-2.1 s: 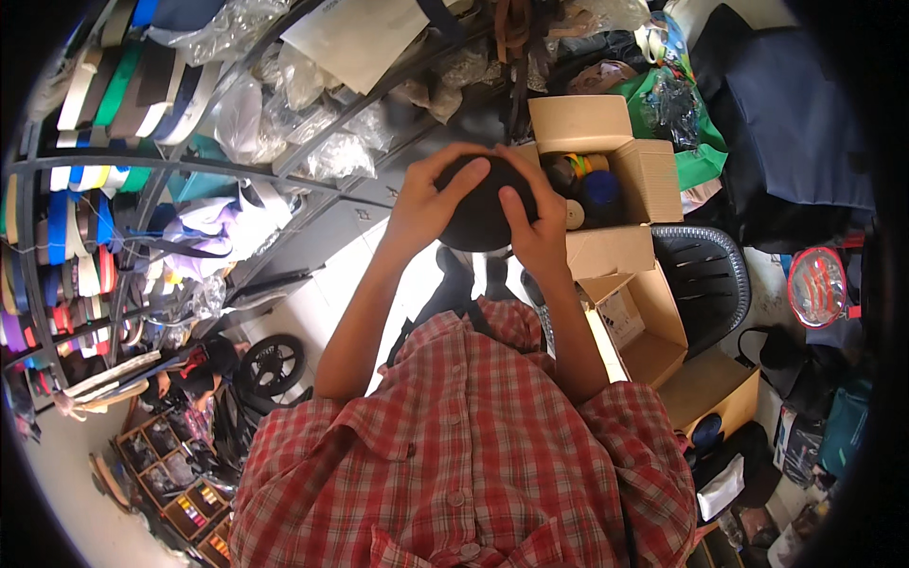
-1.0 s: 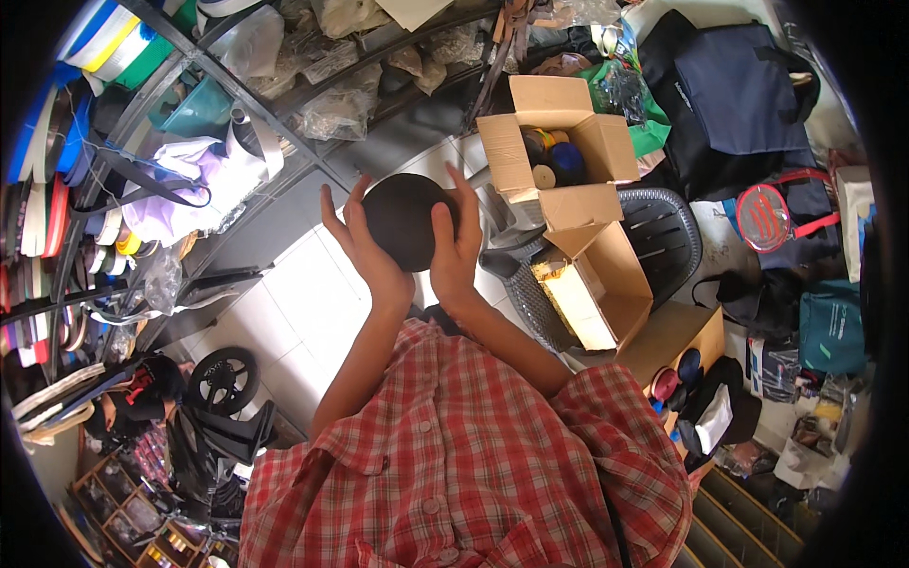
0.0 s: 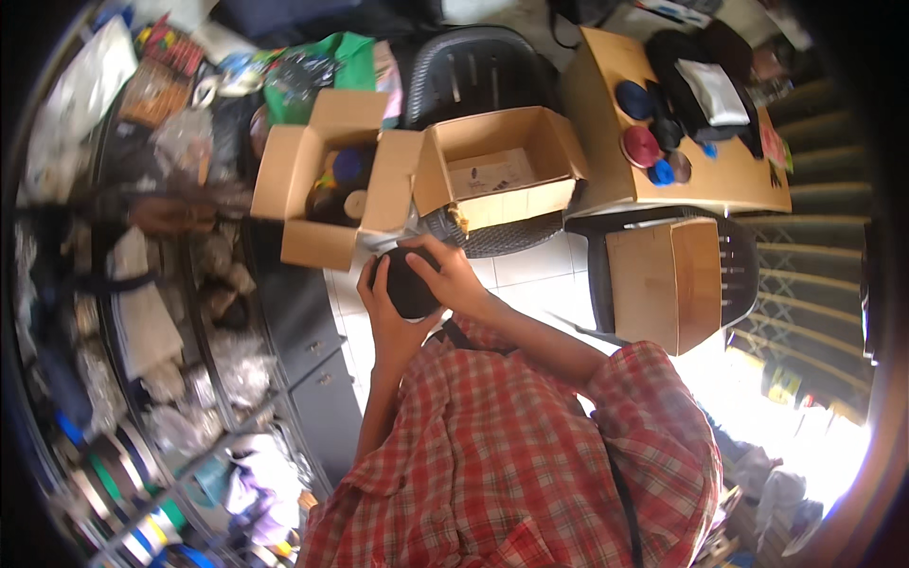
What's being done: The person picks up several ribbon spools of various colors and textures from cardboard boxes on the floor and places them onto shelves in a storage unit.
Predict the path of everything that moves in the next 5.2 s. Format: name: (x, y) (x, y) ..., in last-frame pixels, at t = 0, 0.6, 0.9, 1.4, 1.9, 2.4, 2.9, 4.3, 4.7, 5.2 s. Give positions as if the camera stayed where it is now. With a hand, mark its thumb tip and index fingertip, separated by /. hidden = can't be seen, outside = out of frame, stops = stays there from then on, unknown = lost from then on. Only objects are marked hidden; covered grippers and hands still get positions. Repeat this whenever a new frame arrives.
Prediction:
large black ribbon roll: (409, 281) (514, 228) (552, 185) (636, 98) (626, 102) (635, 99) stops
large dark blue ribbon roll: (349, 166) (349, 166) (349, 166) (349, 166) (349, 166) (349, 166) (349, 166) (332, 175) (317, 160) (352, 191)
left hand: (444, 310)/(385, 258) (516, 277)/(526, 218) (545, 235)/(553, 180) (553, 189)/(542, 158) (547, 201)/(537, 180) (520, 216)/(506, 208) (398, 204)/(393, 199) (347, 173)/(329, 176) (292, 175)/(325, 155) (364, 214)/(375, 203)
right hand: (412, 257)/(408, 244) (504, 255)/(541, 202) (526, 213)/(556, 169) (613, 113)/(639, 90) (610, 107)/(629, 87) (557, 95)/(568, 79) (487, 187)/(485, 168) (459, 196)/(460, 184) (394, 144)/(387, 149) (382, 203)/(368, 189)

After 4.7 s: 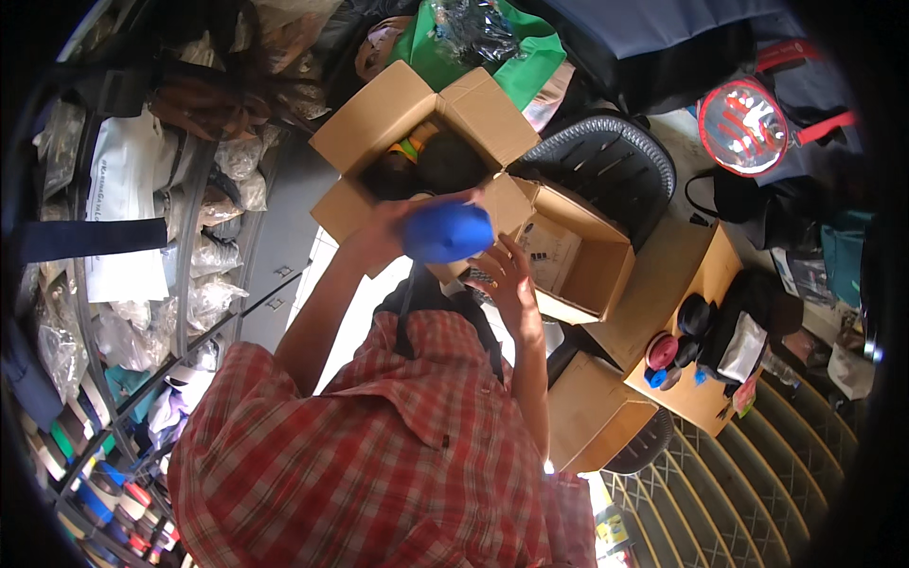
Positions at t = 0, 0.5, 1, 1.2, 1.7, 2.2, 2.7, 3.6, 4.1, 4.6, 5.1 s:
large dark blue ribbon roll: (446, 231) (450, 285) (606, 341) (633, 365) (673, 367) (664, 347) stops
beige ribbon roll: (423, 210) (423, 210) (423, 210) (423, 210) (423, 210) (423, 210) (423, 210) (427, 218) (431, 220) stops
left hand: (397, 193)/(444, 192) (434, 272)/(447, 253) (587, 319)/(585, 293) (610, 354)/(616, 327) (608, 344)/(605, 324) (589, 327)/(584, 316) (486, 262)/(487, 252) (415, 235)/(435, 205) (400, 204)/(417, 211) (404, 210)/(420, 212) (406, 209)/(425, 212)
right hand: (526, 278)/(505, 235) (467, 305)/(466, 286) (600, 344)/(617, 320) (617, 362)/(629, 342) (664, 366)/(668, 363) (658, 341)/(673, 352) (644, 323)/(672, 328) (514, 280)/(530, 264) (424, 205)/(436, 210) (414, 197)/(437, 207) (411, 209)/(429, 210)

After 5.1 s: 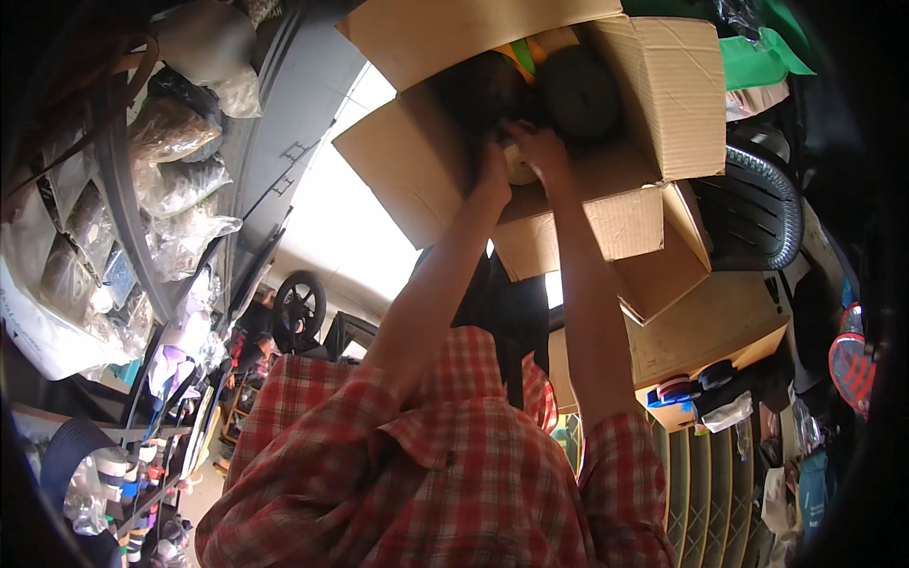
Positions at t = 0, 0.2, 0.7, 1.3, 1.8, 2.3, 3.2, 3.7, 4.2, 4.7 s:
beige ribbon roll: (518, 160) (523, 147) (525, 147) (646, 314) (629, 387) (659, 421) (631, 436) (629, 446) (642, 424) (647, 408)
dark green ribbon roll: hidden hidden hidden (573, 227) (622, 316) (619, 386) (645, 396) (649, 418) (649, 418) hidden
small bright blue ribbon roll: (655, 399) (655, 399) (655, 399) (655, 399) (655, 399) (648, 403) (635, 410) (633, 413) (646, 386) (634, 386)
left hand: (488, 126)/(510, 131) (488, 135)/(511, 136) (477, 131)/(490, 135) (553, 175)/(587, 181) (610, 298)/(624, 271) (616, 376)/(625, 348) (639, 389)/(656, 375) (636, 415)/(640, 399) (644, 395)/(654, 375) (635, 390)/(642, 382)
right hand: (497, 134)/(517, 131) (504, 150)/(548, 131) (495, 160)/(542, 118) (638, 290)/(636, 239) (634, 371)/(628, 342) (656, 391)/(667, 406) (632, 415)/(635, 409) (622, 417)/(638, 424) (633, 398)/(652, 404) (631, 385)/(656, 392)

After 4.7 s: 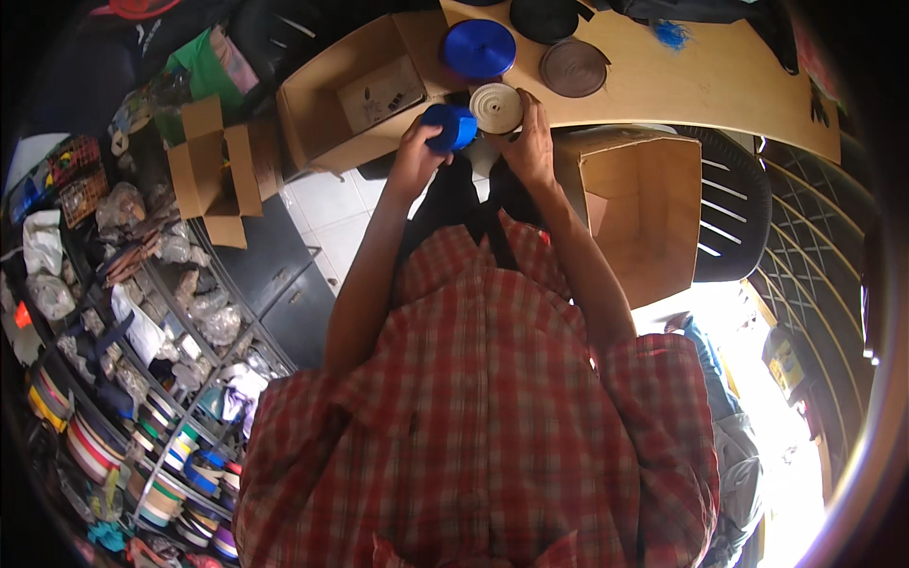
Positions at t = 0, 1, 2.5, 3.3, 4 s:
beige ribbon roll: (496, 108) (496, 108) (505, 123) (586, 79) (585, 71)
dark green ribbon roll: hidden hidden (502, 137) (566, 80) (565, 75)
small bright blue ribbon roll: (447, 128) (456, 118) (503, 112) (603, 73) (594, 62)
left hand: (439, 128)/(445, 114) (437, 109)/(457, 107) (506, 141)/(472, 83) (510, 135)/(502, 99) (513, 122)/(509, 98)
right hand: (490, 131)/(525, 87) (495, 135)/(519, 95) (507, 136)/(526, 89) (563, 93)/(621, 53) (566, 88)/(615, 42)

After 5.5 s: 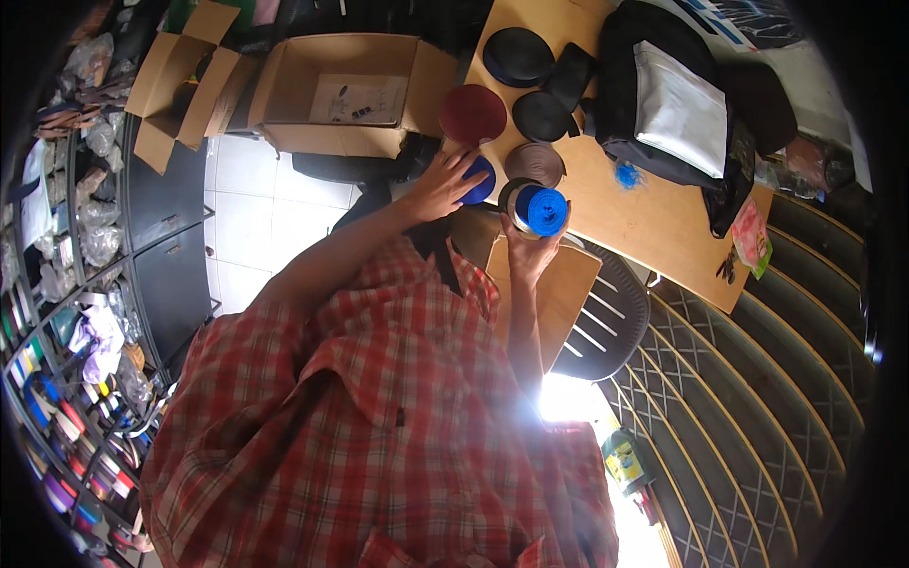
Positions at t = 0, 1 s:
large dark blue ribbon roll: (473, 179) (481, 122)
left hand: (462, 205)/(486, 174) (467, 149)/(499, 107)
right hand: (501, 216)/(573, 203) (493, 212)/(568, 223)

